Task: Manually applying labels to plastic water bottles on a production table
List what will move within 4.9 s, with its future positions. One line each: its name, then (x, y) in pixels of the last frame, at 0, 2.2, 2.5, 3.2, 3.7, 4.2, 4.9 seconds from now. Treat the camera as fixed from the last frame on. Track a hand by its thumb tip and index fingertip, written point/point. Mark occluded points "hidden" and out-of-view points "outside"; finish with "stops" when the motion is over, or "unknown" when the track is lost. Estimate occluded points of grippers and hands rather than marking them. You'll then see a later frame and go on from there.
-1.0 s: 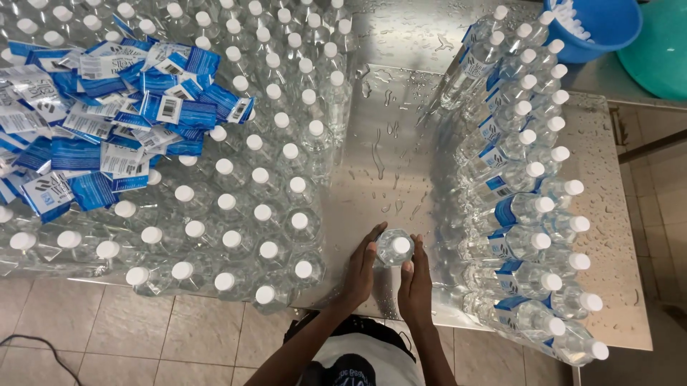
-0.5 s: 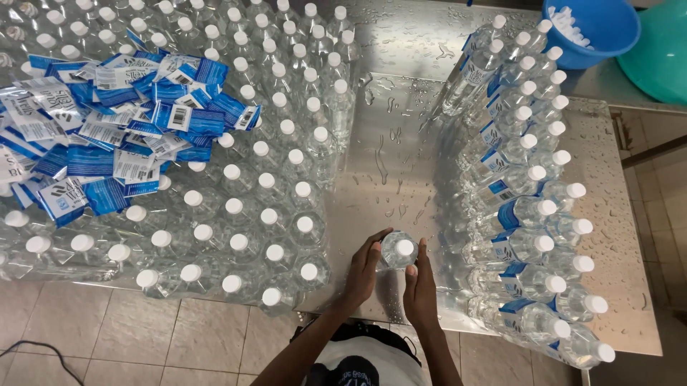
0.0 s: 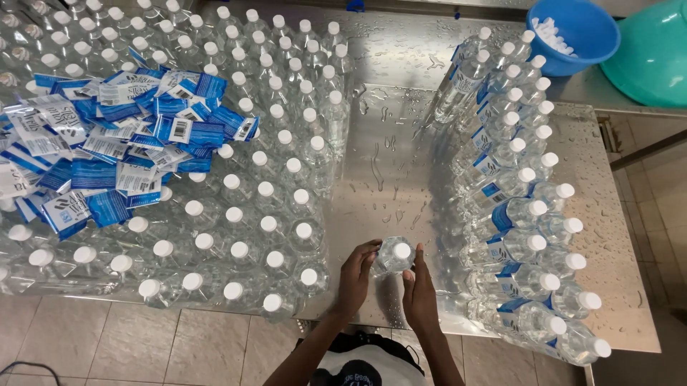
clear water bottle with white cap: (395, 255) (456, 102) stops
clear water bottle with white cap: (318, 167) (318, 167) (314, 162) (370, 253) (358, 267) (371, 259) (371, 259)
blue and white label sleeve: hidden hidden hidden hidden hidden (348, 317) (390, 309)
right hand: (407, 271)/(420, 246) (312, 144)/(317, 124) (294, 151)/(305, 144) (362, 249)/(366, 239) (330, 283)/(340, 251) (361, 290)/(360, 282) (384, 292)/(387, 305)

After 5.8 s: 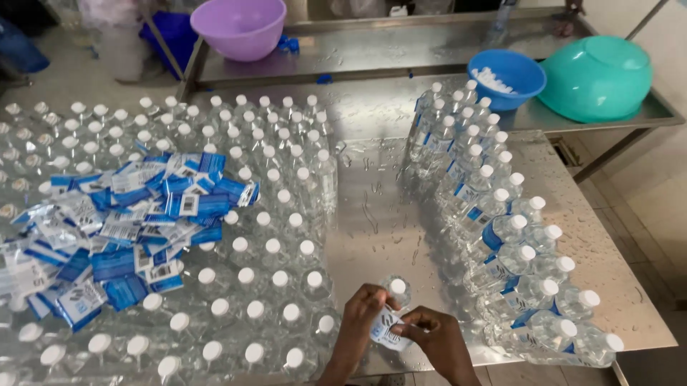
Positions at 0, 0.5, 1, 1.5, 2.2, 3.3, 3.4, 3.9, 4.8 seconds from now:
blue and white label sleeve: (391, 329) (373, 338) (382, 338) (383, 318) (414, 303) (403, 312) (411, 313) (399, 312) (401, 285)
left hand: (384, 293)/(390, 300) (371, 314)/(366, 309) (384, 314)/(379, 312) (376, 321)/(385, 302) (404, 309)/(413, 291) (389, 287)/(390, 289) (401, 296)/(398, 287) (396, 296)/(404, 284) (411, 280)/(404, 268)
right hand: (392, 328)/(398, 328) (369, 329)/(371, 331) (387, 328)/(391, 319) (396, 318)/(397, 313) (429, 302)/(429, 302) (424, 336)/(423, 317) (423, 334)/(419, 311) (413, 345)/(401, 339) (430, 301)/(407, 295)

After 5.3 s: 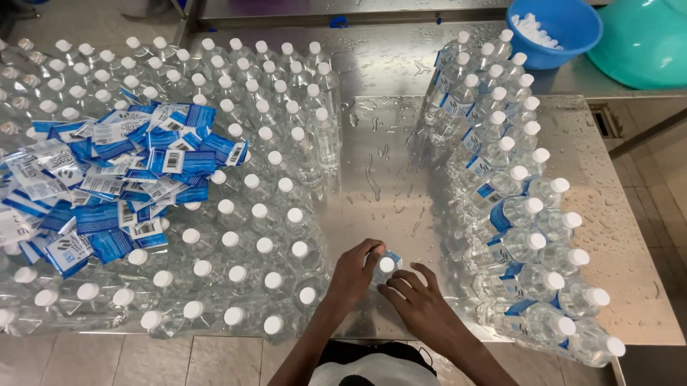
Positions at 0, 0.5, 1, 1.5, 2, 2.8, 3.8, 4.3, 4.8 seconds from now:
blue and white label sleeve: (390, 264) (388, 261) (383, 264) (380, 269) (380, 278) (382, 279) (380, 281) (379, 282) (376, 285)
left hand: (380, 247)/(386, 248) (380, 250)/(387, 245) (370, 264)/(374, 244) (372, 274)/(370, 248) (366, 265)/(376, 248) (369, 275)/(374, 245) unknown
right hand: (405, 296)/(381, 287) (401, 269)/(399, 257) (398, 271)/(399, 249) (396, 273)/(393, 252) (394, 277)/(399, 251) (395, 283)/(398, 255) (386, 222)/(393, 194) (393, 284)/(403, 258) (392, 282)/(402, 259)

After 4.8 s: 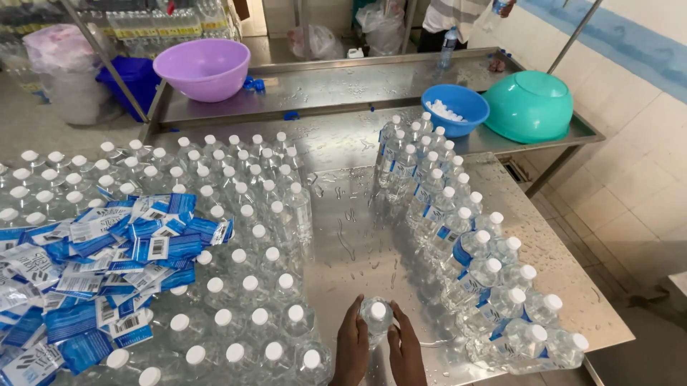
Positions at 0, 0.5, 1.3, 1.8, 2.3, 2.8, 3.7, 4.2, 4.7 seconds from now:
left hand: (359, 314)/(361, 293) (359, 309)/(363, 292) (362, 331)/(361, 296) (359, 319)/(361, 296) (372, 325)/(363, 297) (380, 320)/(360, 291) (349, 305)/(353, 298) (348, 315)/(352, 314) (353, 321)/(354, 308)
right hand: (389, 321)/(392, 300) (387, 320)/(392, 296) (380, 333)/(384, 301) (382, 330)/(388, 299) (383, 330)/(387, 302) (384, 326)/(386, 303) (390, 317)/(389, 318) stops

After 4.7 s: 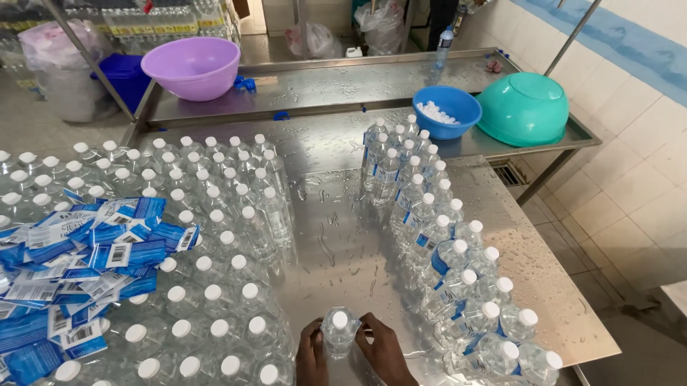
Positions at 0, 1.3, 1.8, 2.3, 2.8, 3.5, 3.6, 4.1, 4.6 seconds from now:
clear water bottle with white cap: (339, 330) (340, 326) (351, 263) (393, 186) (389, 189) (383, 194) stops
clear water bottle with white cap: (277, 219) (277, 219) (277, 219) (277, 219) (277, 219) (315, 276) (329, 303) (340, 328) (349, 320)
blue and white label sleeve: (339, 341) (339, 336) (350, 265) hidden hidden hidden (384, 192) stops
blue and white label sleeve: hidden hidden hidden hidden hidden hidden (125, 237) (147, 239) (319, 308)
left hand: (319, 334)/(321, 320) (348, 343)/(326, 313) (360, 330)/(341, 306) outside outside (129, 260)/(130, 240) (136, 262)/(142, 244) (140, 243)/(146, 242) (313, 293)/(315, 294)
right hand: (358, 331)/(360, 329) (345, 320)/(347, 296) (355, 244)/(355, 230) (386, 177)/(392, 164) (267, 197)/(266, 178) (300, 259)/(309, 249) (311, 287)/(320, 276) (311, 311)/(325, 282) (322, 273)/(338, 287)

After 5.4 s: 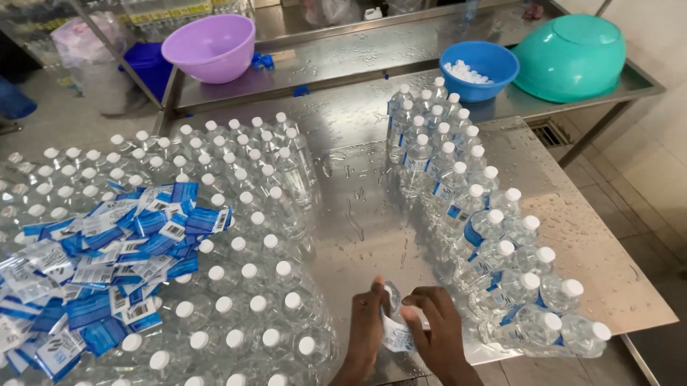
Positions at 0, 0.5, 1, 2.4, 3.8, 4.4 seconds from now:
blue and white label sleeve: (396, 330) (410, 320) (383, 317) (386, 326) (388, 282) (386, 282)
left hand: (382, 280)/(383, 318) (387, 303)/(398, 303) (373, 319)/(373, 318) (365, 317)/(375, 293) (382, 270)/(376, 264) (372, 292)/(380, 264)
right hand: (402, 312)/(404, 304) (405, 324)/(416, 316) (391, 321)/(395, 317) (390, 325)/(381, 309) (413, 299)/(413, 290) (392, 297)/(401, 298)

